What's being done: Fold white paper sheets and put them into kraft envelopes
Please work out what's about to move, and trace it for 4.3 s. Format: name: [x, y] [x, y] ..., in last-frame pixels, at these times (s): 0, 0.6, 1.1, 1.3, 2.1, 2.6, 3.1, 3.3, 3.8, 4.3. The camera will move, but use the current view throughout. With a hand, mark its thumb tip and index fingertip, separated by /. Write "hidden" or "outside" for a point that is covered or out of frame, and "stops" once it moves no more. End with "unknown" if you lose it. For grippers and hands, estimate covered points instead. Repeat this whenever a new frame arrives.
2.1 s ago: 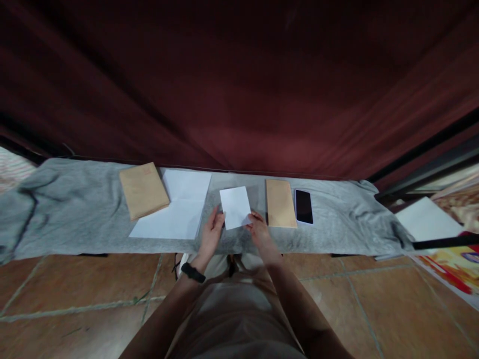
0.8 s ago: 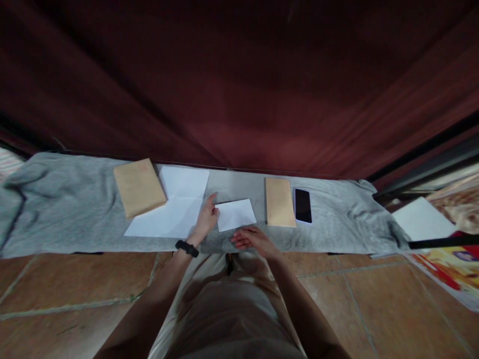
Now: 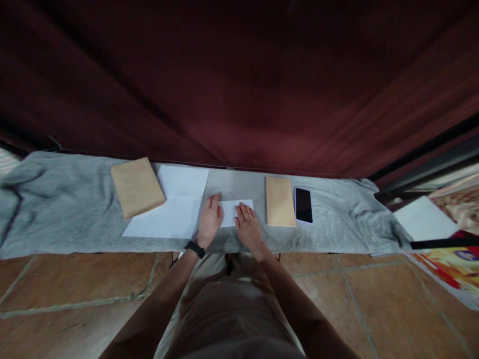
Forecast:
left hand: [221, 207]/[221, 195] [232, 222]/[230, 208] [225, 224]/[223, 209] [222, 224]/[220, 210] [224, 225]/[223, 210] [235, 224]/[236, 211] [227, 227]/[227, 213] [228, 227]/[227, 212] [233, 227]/[230, 212] [237, 220]/[234, 207]
right hand: [237, 219]/[237, 208] [237, 220]/[237, 208] [243, 221]/[243, 209] [246, 222]/[245, 209] [249, 221]/[249, 208] [241, 218]/[238, 206] [246, 219]/[246, 207] [247, 219]/[247, 206] [243, 219]/[243, 207] [244, 219]/[247, 207]

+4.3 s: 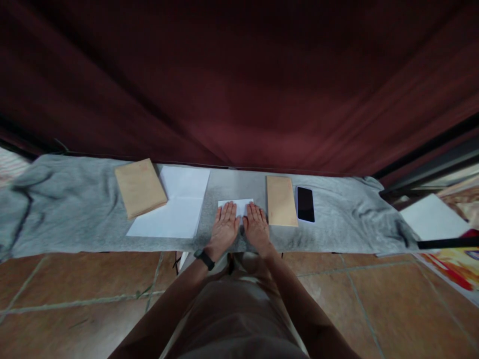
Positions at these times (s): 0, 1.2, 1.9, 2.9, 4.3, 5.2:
left hand: [237, 220]/[235, 206] [228, 217]/[223, 203] [225, 220]/[223, 207] [223, 219]/[220, 206] [224, 219]/[224, 208] [230, 221]/[232, 207]
right hand: [245, 219]/[248, 206] [243, 209]/[243, 199] [245, 207]/[244, 198] [244, 215]/[242, 208] [243, 226]/[237, 221] [234, 218]/[232, 208]

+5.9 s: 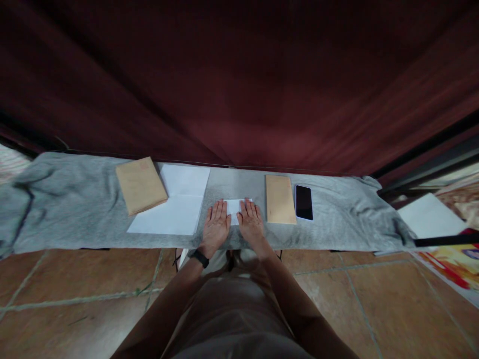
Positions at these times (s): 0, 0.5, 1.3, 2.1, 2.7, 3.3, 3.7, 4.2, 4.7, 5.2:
left hand: [229, 218]/[226, 203] [228, 219]/[223, 204] [222, 219]/[218, 205] [241, 221]/[239, 204] [237, 222]/[235, 208] [228, 222]/[224, 207] [232, 220]/[230, 205] [239, 220]/[240, 206] [233, 217]/[234, 204] [224, 218]/[220, 204]
right hand: [239, 215]/[241, 203] [242, 218]/[248, 204] [247, 221]/[250, 207] [234, 223]/[234, 208] [240, 218]/[240, 205] [244, 219]/[248, 206] [248, 219]/[250, 207] [247, 216]/[247, 205] [238, 214]/[240, 203] [242, 216]/[245, 203]

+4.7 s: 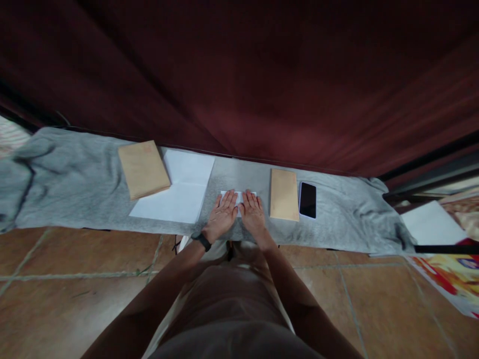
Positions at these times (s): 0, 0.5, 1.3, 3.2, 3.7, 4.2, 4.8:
kraft envelope: [144, 169] [144, 169] [144, 169] [167, 195] [191, 205] [201, 208] [205, 214]
left hand: [236, 209]/[238, 195] [227, 209]/[224, 195] [222, 227]/[224, 215] [198, 209]/[190, 216] [219, 220]/[214, 219] [226, 224]/[221, 217] [233, 243]/[233, 248]
right hand: [241, 206]/[243, 195] [245, 208]/[249, 196] [247, 209]/[252, 197] [249, 211]/[250, 199] [243, 212]/[238, 205] [233, 214]/[228, 213] [234, 220]/[229, 220]

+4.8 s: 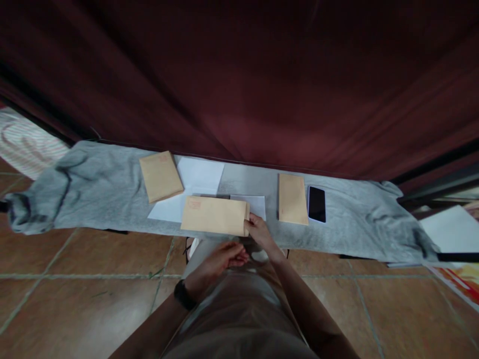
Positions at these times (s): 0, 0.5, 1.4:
kraft envelope: [216, 216] [226, 226] [235, 225]
left hand: [243, 245]/[243, 250] [231, 244]/[238, 214] [234, 242]/[243, 212]
right hand: [243, 222]/[239, 223] [251, 238]/[245, 235] [262, 235]/[253, 231]

